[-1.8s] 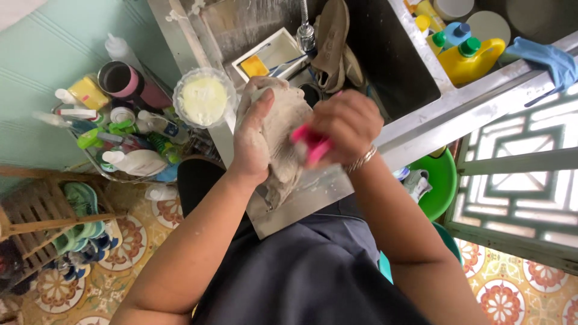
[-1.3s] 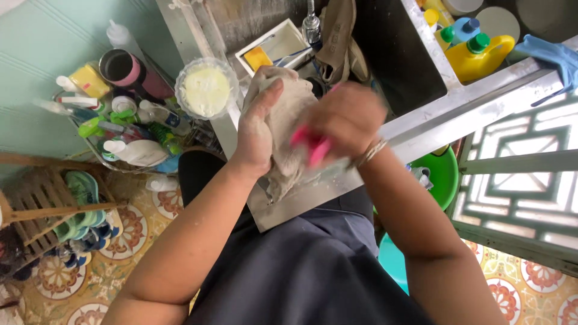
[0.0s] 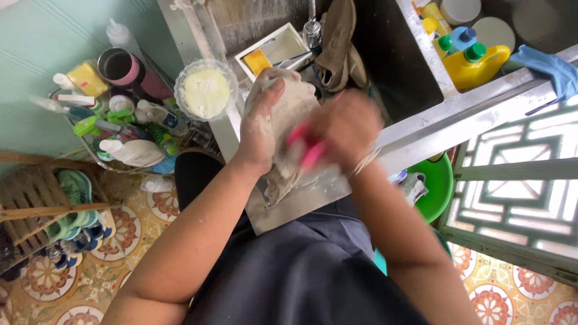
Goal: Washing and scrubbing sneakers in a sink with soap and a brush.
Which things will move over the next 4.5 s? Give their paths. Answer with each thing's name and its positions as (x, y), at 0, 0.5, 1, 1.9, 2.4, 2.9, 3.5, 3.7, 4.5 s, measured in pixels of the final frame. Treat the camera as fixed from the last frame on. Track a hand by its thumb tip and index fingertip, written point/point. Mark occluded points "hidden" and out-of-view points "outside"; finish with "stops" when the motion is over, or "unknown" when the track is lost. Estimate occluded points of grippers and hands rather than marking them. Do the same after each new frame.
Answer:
white sneaker: (284, 131) (285, 130) (293, 133) (378, 66) (380, 66) (373, 70) (350, 87) (348, 85) (368, 64)
pink scrub brush: (307, 146) (316, 143) (352, 119) (415, 78) (414, 80) (410, 80) (387, 84) (385, 80) (402, 72)
flexible metal faucet hose: (312, 20) (312, 20) (312, 20) (312, 20) (312, 20) (312, 20) (332, 9) outside (344, 8)
left hand: (275, 84)/(289, 79) (267, 82)/(279, 72) (278, 84)/(294, 75) outside (314, 13)/outside (314, 77)/(313, 85) (324, 13)/(344, 36) outside/(364, 6) (335, 3)/(353, 19)
right hand: (292, 144)/(308, 138) (305, 135)/(316, 126) (352, 109)/(349, 110) (405, 69)/(409, 62) (404, 69)/(410, 65) (401, 66)/(411, 62) (372, 76)/(378, 71) (373, 72)/(374, 65) (394, 57)/(390, 54)

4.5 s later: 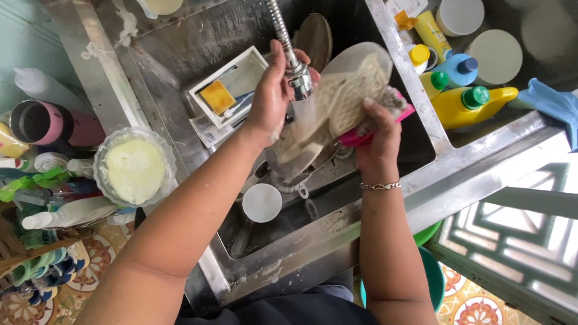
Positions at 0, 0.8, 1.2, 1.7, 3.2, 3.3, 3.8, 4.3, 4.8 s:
white sneaker: (336, 108) (358, 112) (362, 111) (353, 122) (222, 259) (222, 257) (225, 258) (233, 243) (240, 236)
pink scrub brush: (379, 122) (400, 134) (404, 131) (382, 148) (132, 200) (134, 198) (157, 173) (263, 282) (264, 281)
flexible metal faucet hose: (289, 52) (261, 50) (261, 50) (261, 50) (261, 50) (261, 50) (261, 50) hidden hidden
left hand: (275, 48)/(306, 60) (289, 50)/(283, 53) (293, 88)/(281, 76) (274, 181)/(259, 122) (237, 300)/(199, 251) (237, 300)/(204, 247) (235, 302)/(193, 253) (225, 288)/(203, 259) (235, 291)/(227, 269)
right hand: (368, 103)/(365, 93) (411, 110)/(403, 94) (419, 108)/(412, 95) (409, 115)/(398, 95) (151, 214)/(123, 196) (153, 209)/(125, 194) (154, 193)/(157, 159) (254, 288)/(261, 264) (253, 297)/(265, 287)

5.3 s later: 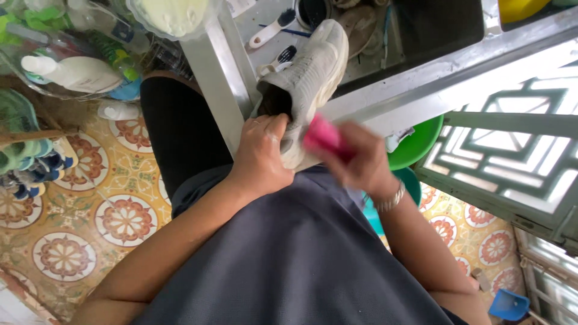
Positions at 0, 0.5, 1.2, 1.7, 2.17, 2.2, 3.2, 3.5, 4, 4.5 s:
white sneaker: (307, 86) (306, 79) (306, 85) (309, 86) (308, 90) (306, 90) (300, 95) stops
pink scrub brush: (325, 138) (309, 157) (328, 129) (331, 125) (314, 135) (320, 126) (345, 95) (336, 100) (357, 83) (342, 103)
left hand: (292, 154)/(287, 126) (295, 153)/(284, 123) (283, 150)/(282, 123) (288, 154)/(281, 119) (283, 154)/(279, 117) (283, 154)/(278, 116) (277, 152)/(275, 109) (277, 151)/(278, 111) stops
right hand: (315, 151)/(330, 140) (310, 164)/(316, 144) (315, 155)/(325, 140) (317, 146)/(327, 126) (310, 141)/(324, 128) (316, 132)/(328, 122) (332, 115)/(337, 92) (327, 118)/(338, 94) (334, 101)/(348, 83) (332, 116)/(342, 94)

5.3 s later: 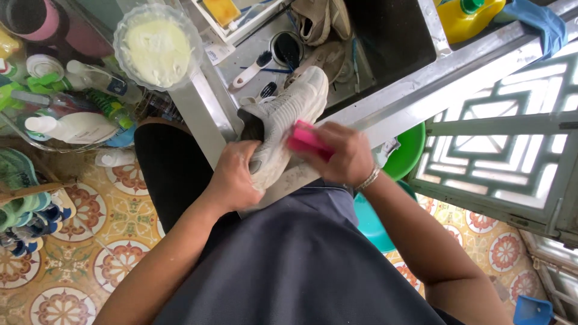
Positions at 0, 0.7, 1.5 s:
pink scrub brush: (309, 141) (332, 111) (328, 125)
right hand: (310, 146)/(317, 130) (312, 133)/(323, 119) (316, 136)/(332, 129)

